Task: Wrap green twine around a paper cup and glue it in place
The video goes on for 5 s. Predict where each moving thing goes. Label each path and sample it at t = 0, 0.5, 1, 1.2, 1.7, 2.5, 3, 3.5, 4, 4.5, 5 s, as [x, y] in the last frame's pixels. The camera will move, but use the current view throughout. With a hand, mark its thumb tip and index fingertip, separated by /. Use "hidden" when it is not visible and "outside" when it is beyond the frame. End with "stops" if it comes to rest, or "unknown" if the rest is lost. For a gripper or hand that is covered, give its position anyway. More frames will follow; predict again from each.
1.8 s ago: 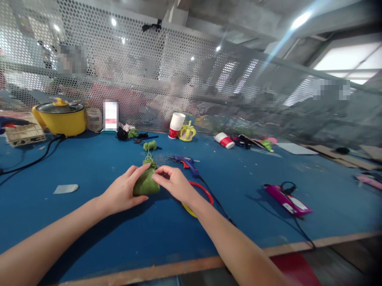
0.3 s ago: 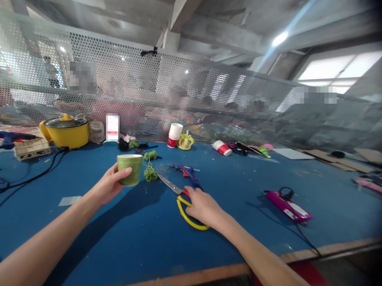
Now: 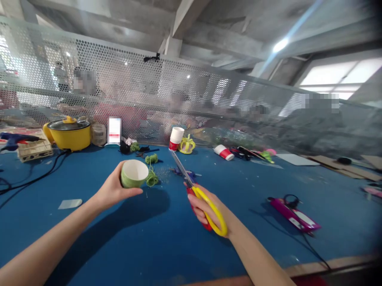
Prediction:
paper cup wrapped in green twine: [134, 175] [124, 164] [135, 176] [138, 179] [138, 180] [138, 180] [129, 176] [135, 195] [137, 197] [124, 174] [128, 178]
red and yellow scissors: [191, 187] [176, 201] [172, 195] [171, 193] [170, 195] [169, 198] [179, 193] [181, 199] stops
left hand: [141, 188]/[135, 165] [131, 175]/[119, 153] [135, 186]/[134, 162] [141, 193]/[137, 165] [143, 197]/[140, 167] [143, 195]/[140, 168] [118, 174]/[140, 172] [127, 184]/[149, 196] [129, 187]/[150, 199] [129, 180]/[125, 165] [130, 189]/[129, 171]
right hand: [186, 195]/[184, 185] [188, 217]/[168, 199] [179, 200]/[162, 194] [171, 203]/[160, 190] [170, 204]/[158, 191] [158, 203]/[160, 193] [182, 197]/[183, 189] [151, 183]/[151, 189] [151, 183]/[155, 193] [151, 184]/[152, 170] [147, 160]/[148, 157]

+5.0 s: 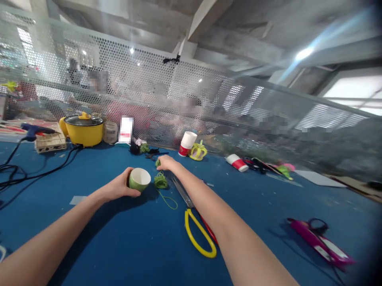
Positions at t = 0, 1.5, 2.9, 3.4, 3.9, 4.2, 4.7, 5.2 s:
white ribbon strip: hidden hidden hidden hidden [117, 160] [122, 151] [131, 162] [131, 162]
ball of green twine: [159, 163] [185, 159] [175, 150] stops
left hand: [141, 193]/[140, 173] [143, 189]/[137, 171] [146, 189]/[138, 163] [146, 188]/[138, 163] [121, 150]/[124, 154] [114, 154]/[117, 158] [123, 162]/[122, 159] [124, 163]/[123, 159]
right hand: [157, 163]/[158, 159] [181, 157]/[183, 155] [123, 144]/[124, 141] [123, 140]/[124, 137] [124, 155]/[117, 158] [117, 148]/[116, 147] unknown

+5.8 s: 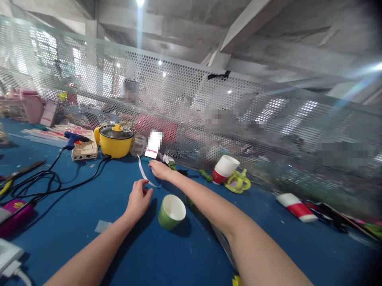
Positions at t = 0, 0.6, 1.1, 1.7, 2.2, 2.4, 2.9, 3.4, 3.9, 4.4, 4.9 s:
paper cup wrapped in green twine: [172, 212] [166, 214] [203, 258] [213, 270] [212, 272] [197, 255] [202, 271] stops
red and yellow scissors: [234, 270] [234, 270] [234, 270] [234, 270] [234, 270] [234, 270] [234, 270] [234, 270] [241, 278] outside outside
white ribbon strip: [143, 173] [143, 173] [143, 173] [143, 173] [143, 173] [143, 173] [143, 173] [160, 187] [165, 237] [172, 239] [167, 256]
left hand: [150, 188]/[149, 182] [153, 199]/[160, 187] [160, 205]/[160, 204] outside/[204, 235] [200, 278]/[193, 229] [192, 272]/[188, 225] [165, 253]/[172, 227] [166, 205]/[166, 208] [202, 234]/[196, 228] [210, 226]/[200, 221] [208, 220]/[204, 221]
right hand: [147, 170]/[146, 166] [163, 227]/[158, 199] [198, 275]/[191, 222] [208, 270]/[209, 235] [223, 266]/[215, 262] [249, 235]/[245, 234] [232, 238]/[234, 238] [236, 264]/[237, 258] outside/[246, 273] outside/[256, 268] outside/[225, 262]

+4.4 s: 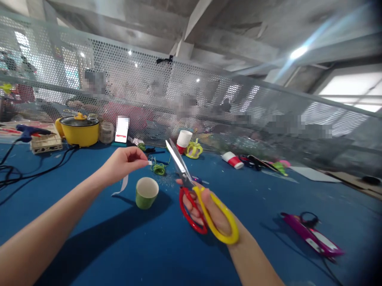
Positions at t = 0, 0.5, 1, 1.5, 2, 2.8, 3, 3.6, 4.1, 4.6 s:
paper cup wrapped in green twine: [146, 193] [146, 193] [146, 193] [146, 193] [146, 193] [146, 193] [146, 193] [148, 192] [148, 182] [141, 180]
red and yellow scissors: [191, 186] [179, 195] [179, 196] [179, 198] [179, 199] [184, 203] [181, 210] stops
blue hot glue gun: [197, 181] [197, 181] [197, 181] [197, 181] [197, 181] [197, 181] [197, 181] [193, 180] [194, 174] [183, 188]
white ribbon strip: [126, 180] [121, 189] [140, 168] [141, 171] [131, 195] [126, 180] [118, 185] [124, 194] stops
left hand: [149, 163]/[145, 163] [148, 160]/[146, 162] [149, 163]/[151, 166] [154, 165]/[154, 170] [155, 168]/[155, 172] [146, 160]/[141, 162] [139, 163]/[137, 166] [145, 206]/[150, 172] [151, 182]/[147, 175] [145, 169]/[139, 174]
right hand: [201, 189]/[180, 183] [176, 210]/[168, 190] [179, 210]/[167, 192] [178, 210]/[167, 195] [177, 209]/[168, 198] [179, 210]/[182, 201] [183, 219]/[179, 206] [196, 189]/[196, 186] [185, 182]/[182, 187] [175, 194]/[173, 199]

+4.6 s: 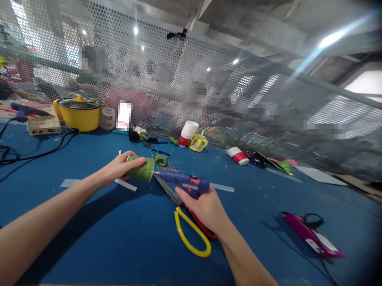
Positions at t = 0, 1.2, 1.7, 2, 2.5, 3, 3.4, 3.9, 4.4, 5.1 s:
blue hot glue gun: [190, 183] [188, 182] [192, 178] [193, 179] [194, 176] [191, 180] [191, 181] [195, 175] [197, 177] [198, 172]
right hand: [177, 187]/[175, 191] [177, 187]/[179, 196] [179, 183]/[186, 197] [180, 184]/[186, 197] [180, 181]/[185, 196] [179, 184]/[184, 198] [178, 184]/[183, 198] [181, 180]/[183, 194] [181, 181]/[185, 195] [184, 175]/[183, 184]

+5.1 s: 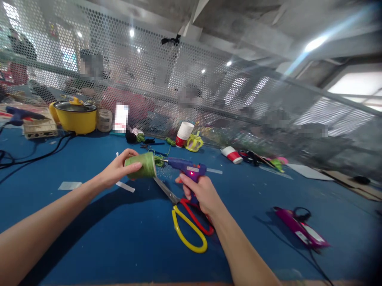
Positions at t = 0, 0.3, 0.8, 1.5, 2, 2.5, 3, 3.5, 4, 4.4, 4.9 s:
paper cup wrapped in green twine: [141, 166] [139, 167] [140, 171] [139, 170] [139, 170] [139, 170] [138, 189] [138, 203] [139, 206] [138, 200] [139, 200]
blue hot glue gun: [189, 168] [192, 167] [187, 176] stops
white ribbon strip: [121, 184] [121, 184] [121, 184] [119, 189] [128, 182] [131, 177] [129, 172] [126, 179] [128, 184] [130, 187] [121, 171]
left hand: [143, 164]/[140, 159] [143, 176]/[142, 160] [143, 181]/[140, 163] [118, 191]/[118, 190] [126, 184]/[126, 183] [133, 176]/[129, 176] [134, 174]/[128, 174] [132, 178]/[125, 179] [133, 183]/[126, 182] [134, 186]/[127, 185] [128, 171]/[121, 172]
right hand: [180, 174]/[179, 183] [187, 169]/[189, 176] [174, 183]/[180, 182] [142, 199]/[145, 199] [139, 187]/[138, 190] [146, 178]/[143, 166] [146, 183]/[148, 183] [147, 195]/[152, 196] [148, 197]/[152, 197] [149, 196]/[149, 195] [151, 192]/[147, 191]

